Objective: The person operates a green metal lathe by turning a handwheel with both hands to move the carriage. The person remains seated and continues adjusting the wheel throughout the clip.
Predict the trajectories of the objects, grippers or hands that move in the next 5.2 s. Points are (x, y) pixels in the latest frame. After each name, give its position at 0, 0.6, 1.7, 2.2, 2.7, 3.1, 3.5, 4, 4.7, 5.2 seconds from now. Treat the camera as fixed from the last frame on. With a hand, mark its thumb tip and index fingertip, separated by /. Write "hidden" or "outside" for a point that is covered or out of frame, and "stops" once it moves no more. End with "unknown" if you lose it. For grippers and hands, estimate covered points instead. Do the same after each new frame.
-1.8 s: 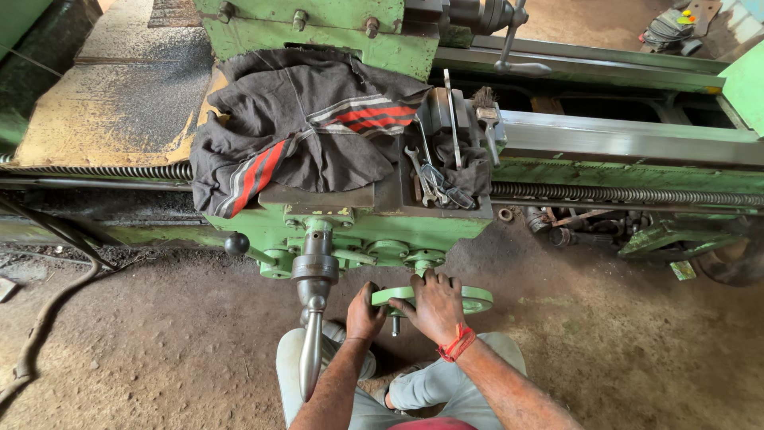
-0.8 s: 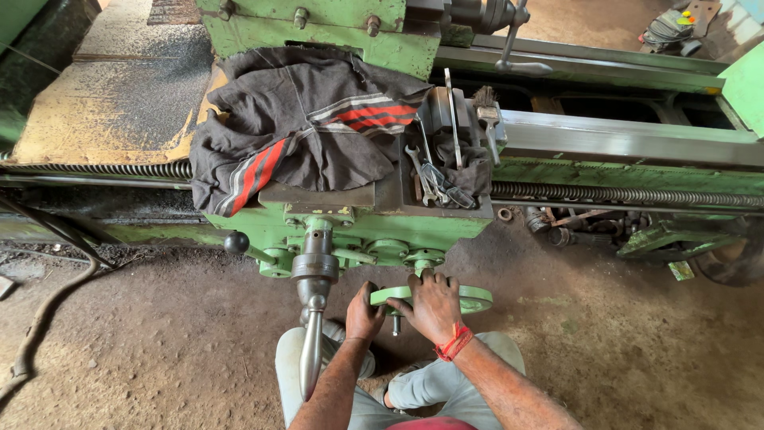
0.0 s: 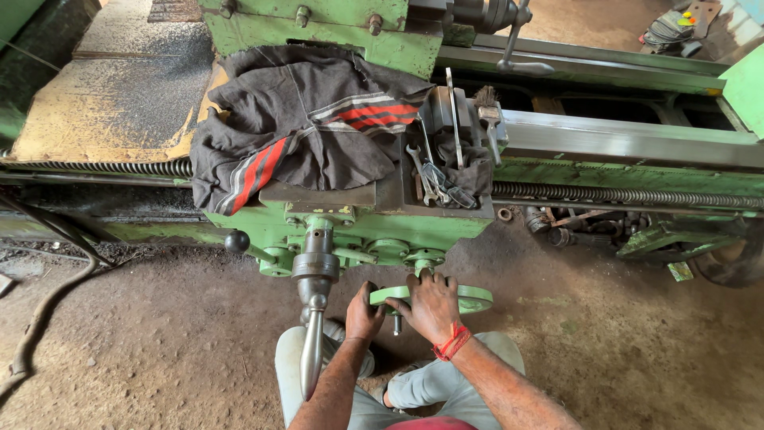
left hand: (385, 298)/(376, 292) (385, 301)/(373, 290) (398, 297)/(384, 276) (410, 298)/(383, 279) (411, 298)/(384, 279) (409, 299)/(383, 279) (409, 298)/(385, 278) (410, 298)/(386, 279) (402, 300)/(380, 284) (402, 301)/(381, 284)
right hand: (386, 302)/(416, 282) (385, 300)/(412, 281) (374, 296)/(394, 256) (418, 294)/(433, 273) (428, 295)/(442, 274) (427, 296)/(441, 275) (427, 295)/(440, 273) (427, 295)/(440, 271) (420, 299)/(436, 277) (420, 299)/(437, 278)

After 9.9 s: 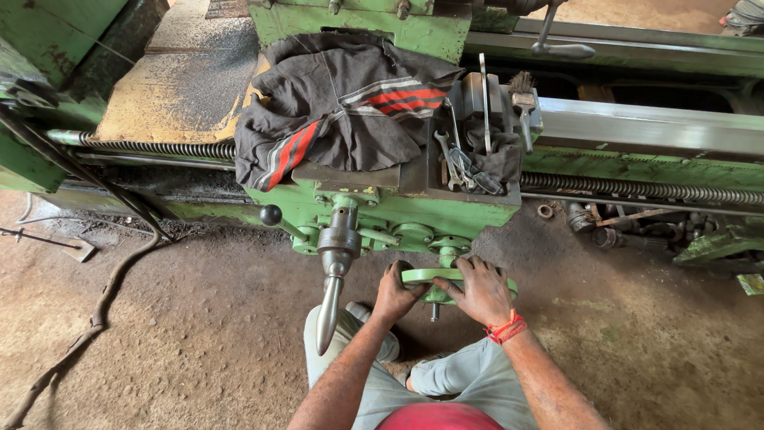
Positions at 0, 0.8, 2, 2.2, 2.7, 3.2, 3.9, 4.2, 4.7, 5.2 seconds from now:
green lathe handwheel: (457, 285) (458, 286) (458, 286) (455, 286) (457, 285) (448, 286) (457, 278) (458, 270) (462, 276) (439, 276)
left hand: (427, 287)/(410, 271) (427, 286)/(410, 272) (426, 287)/(410, 272) (424, 287)/(409, 275) (414, 287)/(405, 262) (407, 282)/(382, 255) (439, 269)/(412, 251) (441, 266)/(392, 251) (436, 269)/(402, 265) (403, 274)/(384, 271)
right hand: (436, 283)/(458, 267) (435, 284)/(458, 266) (433, 284)/(456, 266) (431, 285)/(454, 270) (418, 288)/(446, 274) (414, 291)/(443, 273) (434, 273)/(451, 251) (437, 266)/(453, 243) (429, 271)/(456, 260) (394, 277)/(425, 253)

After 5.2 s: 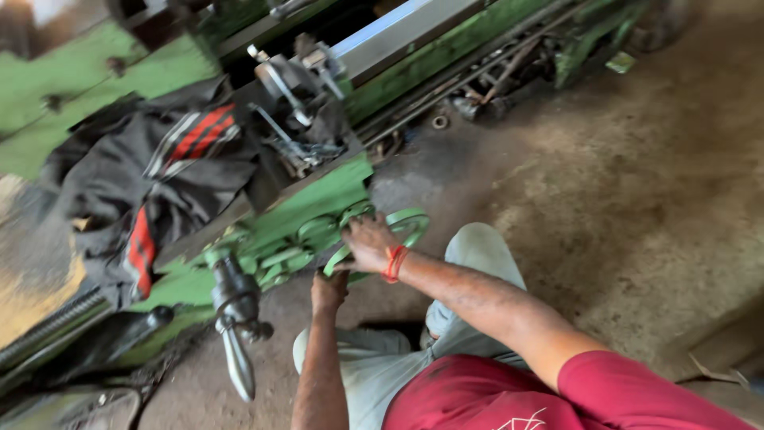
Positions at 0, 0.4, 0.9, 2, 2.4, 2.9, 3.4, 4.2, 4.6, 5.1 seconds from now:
green lathe handwheel: (376, 242) (374, 246) (372, 253) stops
left hand: (349, 263)/(335, 272) (346, 266)/(333, 269) (342, 272)/(333, 276) (342, 277)/(329, 272) stops
right hand: (337, 273)/(349, 235) (338, 275)/(350, 239) (349, 271)/(359, 235) (340, 276)/(365, 248) stops

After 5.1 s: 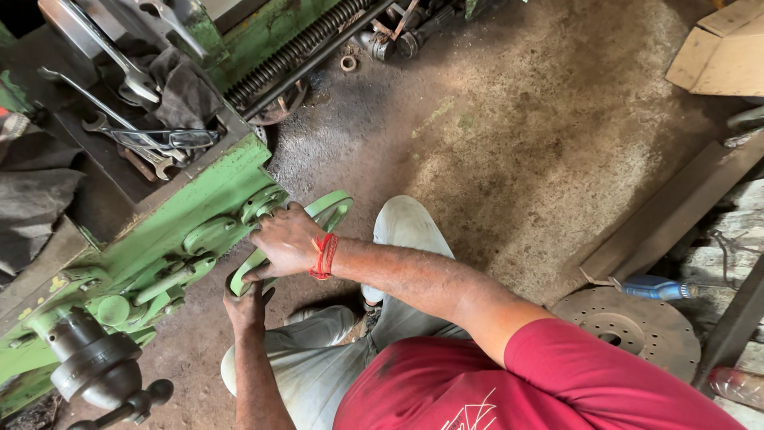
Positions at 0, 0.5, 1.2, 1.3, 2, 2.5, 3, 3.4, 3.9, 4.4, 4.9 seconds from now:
left hand: (258, 274)/(244, 266) (259, 275)/(245, 266) (260, 274)/(246, 267) (261, 275)/(247, 266) (263, 275)/(253, 266) (268, 274)/(258, 266) stops

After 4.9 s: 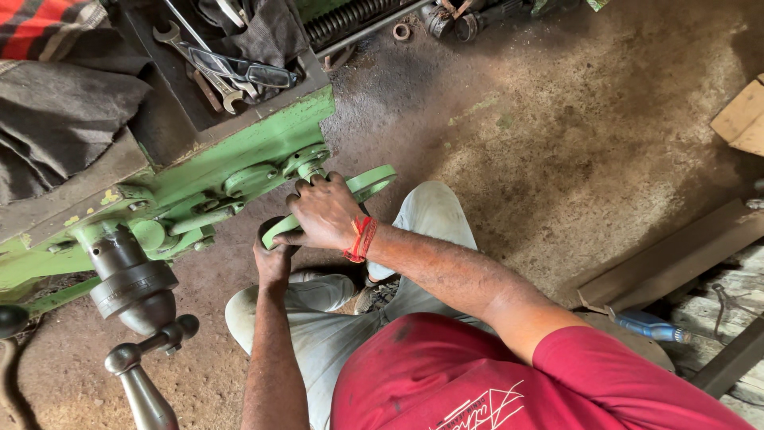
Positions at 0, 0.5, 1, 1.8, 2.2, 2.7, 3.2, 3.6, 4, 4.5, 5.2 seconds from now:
green lathe handwheel: (328, 208) (329, 208) (329, 208) (329, 208) (330, 209) (330, 208) (330, 208) (331, 207) (346, 193) (352, 186) (346, 183)
left hand: (289, 231)/(281, 220) (289, 230)/(282, 220) (287, 229)/(282, 219) (288, 232)/(284, 220) (288, 232)/(284, 220) (287, 235)/(284, 219) (289, 232)/(286, 219) (288, 231)/(291, 220) (305, 215)/(284, 205) (313, 206)/(302, 200) (315, 199)/(300, 198)
right hand: (281, 248)/(307, 209) (281, 249)/(309, 213) (280, 250)/(307, 213) (278, 250)/(302, 211) (278, 250)/(302, 213) (278, 251)/(306, 219) (277, 250)/(308, 221) (293, 240)/(308, 222) (298, 235)/(323, 200) (289, 225)/(300, 185) (327, 213)/(329, 181)

